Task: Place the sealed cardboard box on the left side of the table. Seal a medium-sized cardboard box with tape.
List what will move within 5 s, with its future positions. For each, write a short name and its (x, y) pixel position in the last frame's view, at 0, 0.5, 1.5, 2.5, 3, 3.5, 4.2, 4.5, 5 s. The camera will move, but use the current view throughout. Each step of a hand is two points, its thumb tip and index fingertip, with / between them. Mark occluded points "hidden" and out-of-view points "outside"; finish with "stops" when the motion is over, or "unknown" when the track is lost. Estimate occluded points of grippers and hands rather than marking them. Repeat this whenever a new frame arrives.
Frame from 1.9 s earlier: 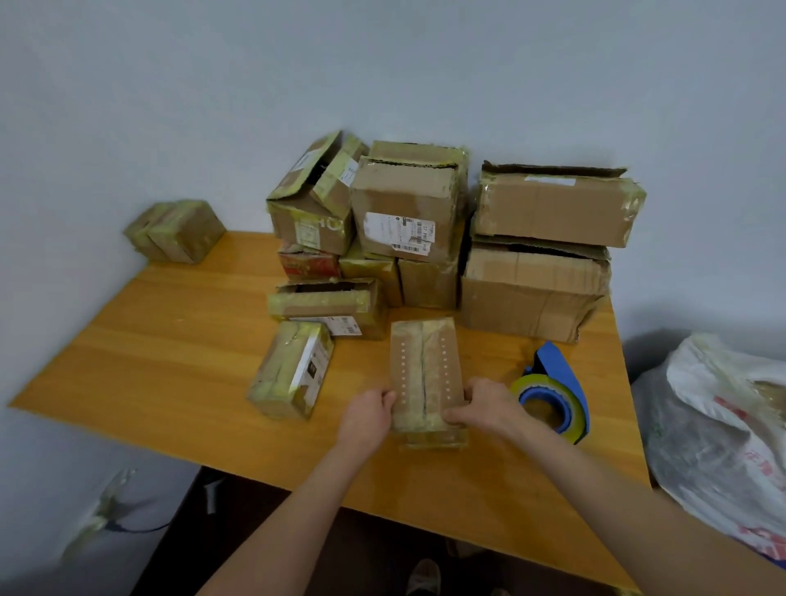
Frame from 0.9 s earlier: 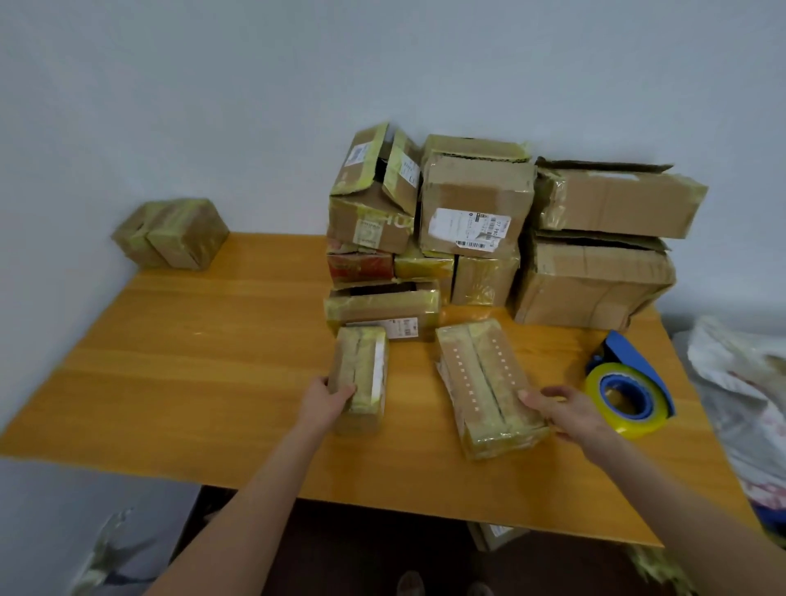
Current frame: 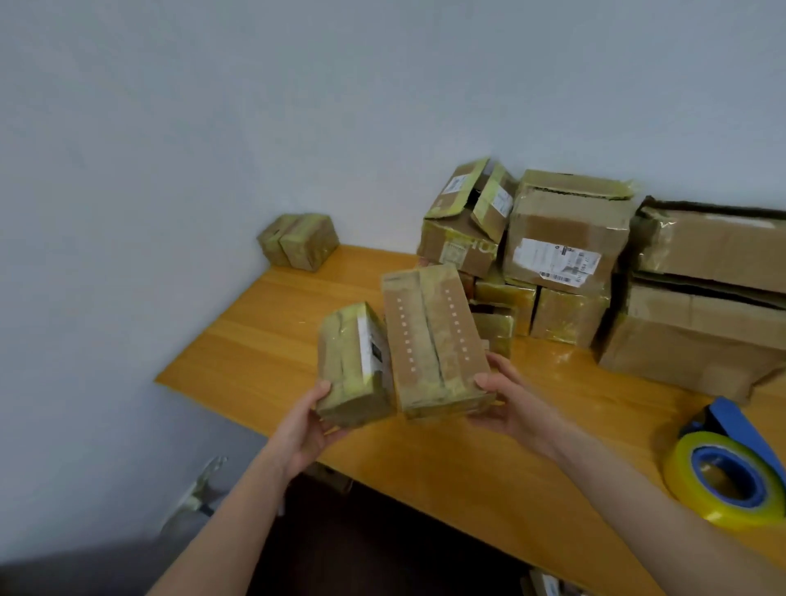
cardboard box with white dots: (435, 340) (352, 279) (290, 286) (273, 285) stops
small taped box with label: (355, 364) (262, 303) (243, 269) stops
long narrow cardboard box: (494, 331) (494, 331) (494, 331) (494, 331) (494, 331) (466, 336) (582, 394) (579, 408) (581, 403)
left hand: (332, 384)/(342, 381) (244, 314)/(252, 318) (222, 264)/(223, 271) (307, 274)/(316, 261) (398, 286)/(395, 279) (434, 321)/(426, 297) (542, 367)/(535, 342) (534, 384)/(529, 362) (555, 407)/(556, 361)
right hand: (466, 384)/(472, 358) (361, 293)/(374, 287) (276, 286)/(291, 292) (316, 279)/(339, 270) (459, 296)/(475, 294) (494, 336)/(521, 329) (637, 394)/(664, 362) (637, 408)/(647, 383) (610, 418)/(620, 380)

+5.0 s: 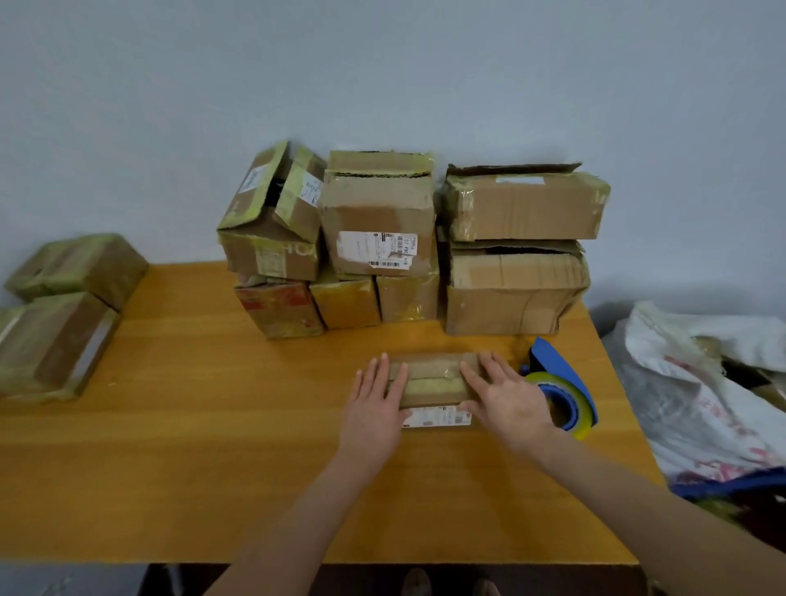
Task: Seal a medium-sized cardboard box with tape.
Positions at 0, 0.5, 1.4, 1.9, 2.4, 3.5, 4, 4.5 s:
long narrow cardboard box: (432, 390) (437, 392) (437, 394) (438, 406) (428, 411) (428, 411) (428, 411) (435, 415)
blue tape dispenser with roll: (560, 391) (560, 391) (544, 390) (454, 352) (447, 363) (461, 354) (455, 367) (449, 370)
left hand: (411, 402)/(402, 355) (414, 404)/(408, 357) (388, 435)/(396, 389) (392, 412)/(403, 372) (353, 351)/(358, 370) (335, 362)/(335, 380) (355, 380)/(352, 381) (397, 408)/(389, 363)
right hand: (459, 397)/(461, 354) (468, 383)/(475, 352) (538, 384)/(551, 382) (458, 372)/(457, 329) (451, 387)/(446, 344) (452, 366)/(444, 328) (441, 377)/(442, 336) (434, 381)/(431, 331)

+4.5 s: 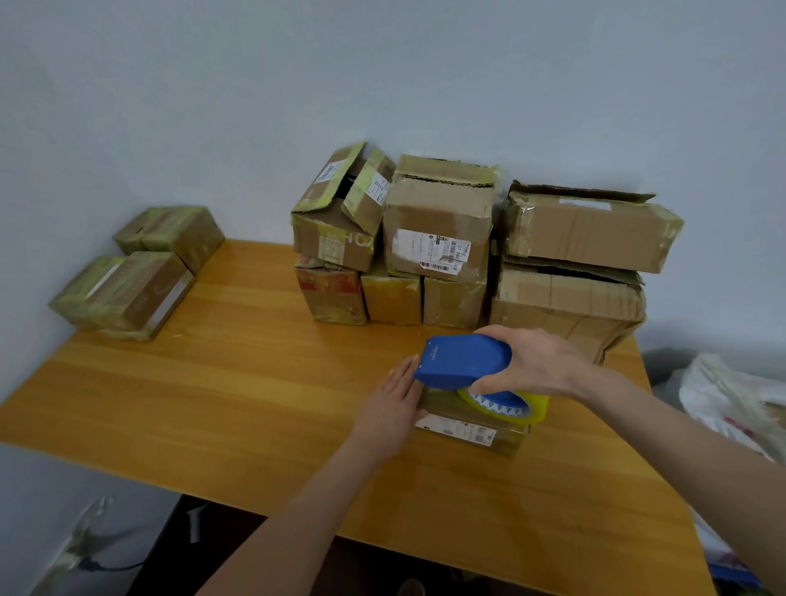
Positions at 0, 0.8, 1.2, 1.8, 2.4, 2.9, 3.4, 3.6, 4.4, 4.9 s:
long narrow cardboard box: (462, 414) (459, 407) (453, 404) (448, 394) (448, 395) (439, 392) stops
blue tape dispenser with roll: (483, 377) (523, 383) (521, 380) (542, 393) (551, 394) (557, 410) (581, 415) (588, 426) (583, 428) (583, 438)
left hand: (426, 404)/(425, 360) (436, 397)/(432, 359) (450, 407)/(440, 359) (450, 410)/(431, 354) (469, 411)/(457, 363) (467, 410)/(452, 361) (479, 430)/(466, 367) (485, 432)/(474, 368) (507, 424)/(489, 370) (505, 427)/(492, 374)
right hand: (467, 381)/(471, 334) (500, 384)/(497, 342) (498, 386)/(496, 338) (522, 402)/(521, 357) (538, 403)/(536, 362) (548, 428)/(547, 383) (567, 431)/(558, 385) (576, 443)/(566, 400) (579, 450)/(560, 405) (555, 438)/(548, 408)

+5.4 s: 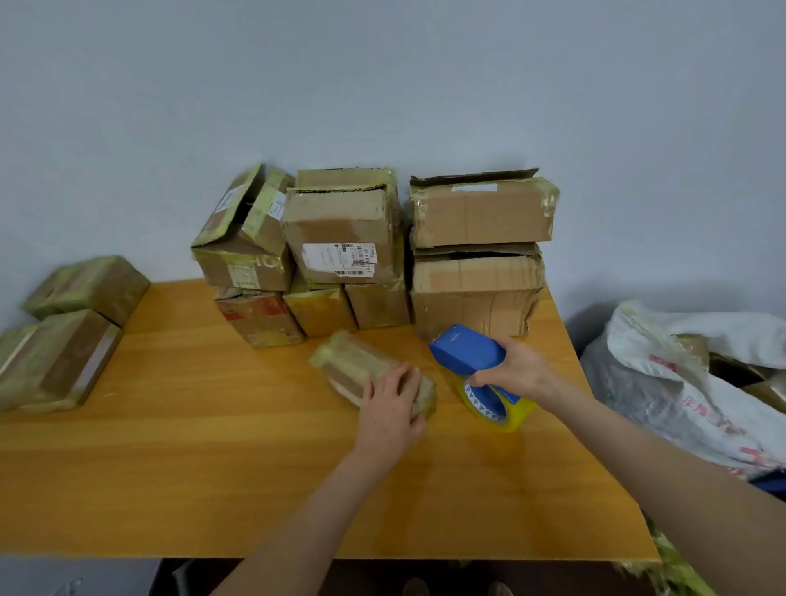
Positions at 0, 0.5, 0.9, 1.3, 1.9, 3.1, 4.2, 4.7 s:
long narrow cardboard box: (371, 375) (381, 362) (373, 363) (373, 363) (373, 363) (373, 363) (377, 358) (378, 359)
blue tape dispenser with roll: (483, 375) (467, 363) (453, 351) (428, 360) (413, 372) (438, 402) (463, 400) (451, 402)
left hand: (420, 428)/(413, 379) (375, 415)/(395, 365) (383, 351)/(373, 331) (394, 328)/(401, 341) (378, 360)/(381, 364) (344, 399)/(346, 420) (363, 427)/(382, 376) (377, 436)/(390, 378)
right hand: (467, 383)/(478, 349) (475, 372)/(476, 349) (481, 369)/(467, 333) (466, 378)/(446, 339) (446, 389)/(428, 342) (460, 421)/(440, 372) (483, 421)/(458, 373) (459, 422)/(441, 382)

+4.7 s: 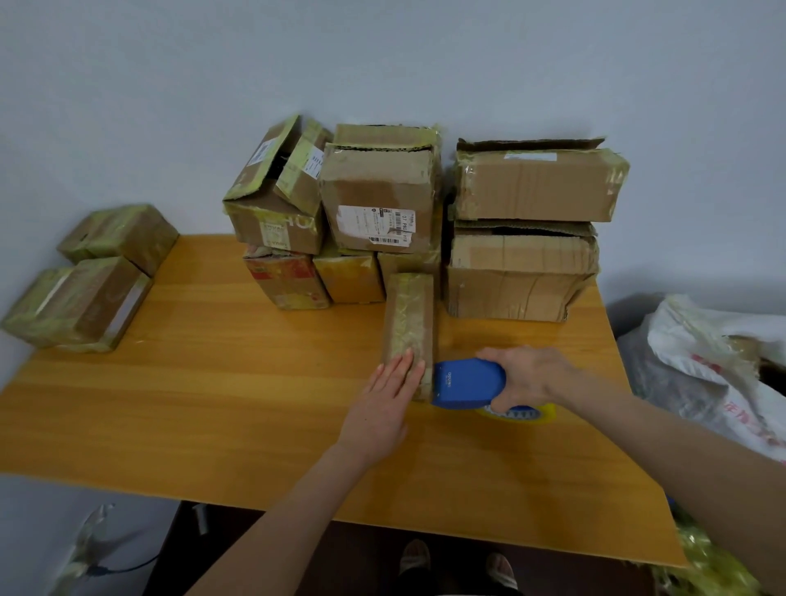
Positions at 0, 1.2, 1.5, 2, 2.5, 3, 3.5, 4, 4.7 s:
long narrow cardboard box: (409, 334) (404, 335) (405, 331) (404, 332) (409, 324) (405, 324) (401, 354) (407, 359) (411, 337)
blue tape dispenser with roll: (489, 388) (509, 399) (509, 384) stops
left hand: (401, 411)/(420, 355) (373, 376)/(356, 339) (392, 375)/(379, 356) (389, 380)/(380, 364) (409, 379)/(384, 344) (397, 357)/(376, 327) (361, 383)/(379, 313) (411, 378)/(378, 342) (430, 398)/(409, 332)
right hand: (488, 406)/(471, 363) (478, 348)/(498, 328) (413, 366)/(438, 339) (423, 376)/(435, 337) (412, 383)/(432, 341) (414, 375)/(424, 341) (425, 379)/(430, 303) (424, 359)/(432, 337) (524, 393)/(541, 397)

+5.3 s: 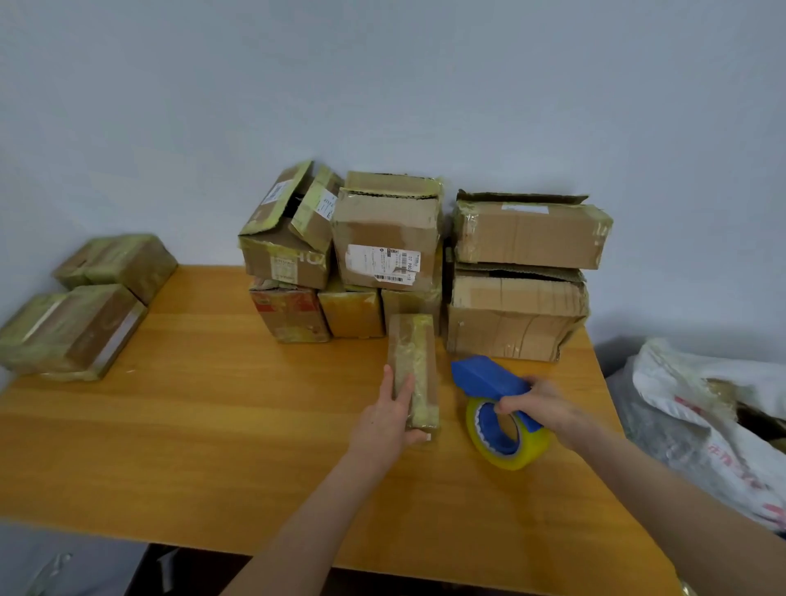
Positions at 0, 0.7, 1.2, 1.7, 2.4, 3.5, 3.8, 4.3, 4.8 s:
blue tape dispenser with roll: (504, 412) (477, 385) (518, 419) (506, 426) (476, 430) (490, 428) (509, 429) (492, 418) (505, 417)
left hand: (430, 434)/(410, 367) (414, 371)/(415, 378) (356, 395)/(355, 407) (368, 404)/(365, 421) (404, 418)/(412, 384) (404, 447)/(425, 392) (404, 447)/(425, 393) (411, 456)/(436, 401) (399, 411)/(378, 380)
right hand: (494, 413)/(505, 397) (498, 415)/(479, 367) (532, 440)/(505, 385) (518, 452)/(494, 397) (478, 451)/(465, 392) (496, 446)/(465, 394) (497, 439)/(477, 390) (492, 397)/(495, 408) (418, 404)/(441, 379)

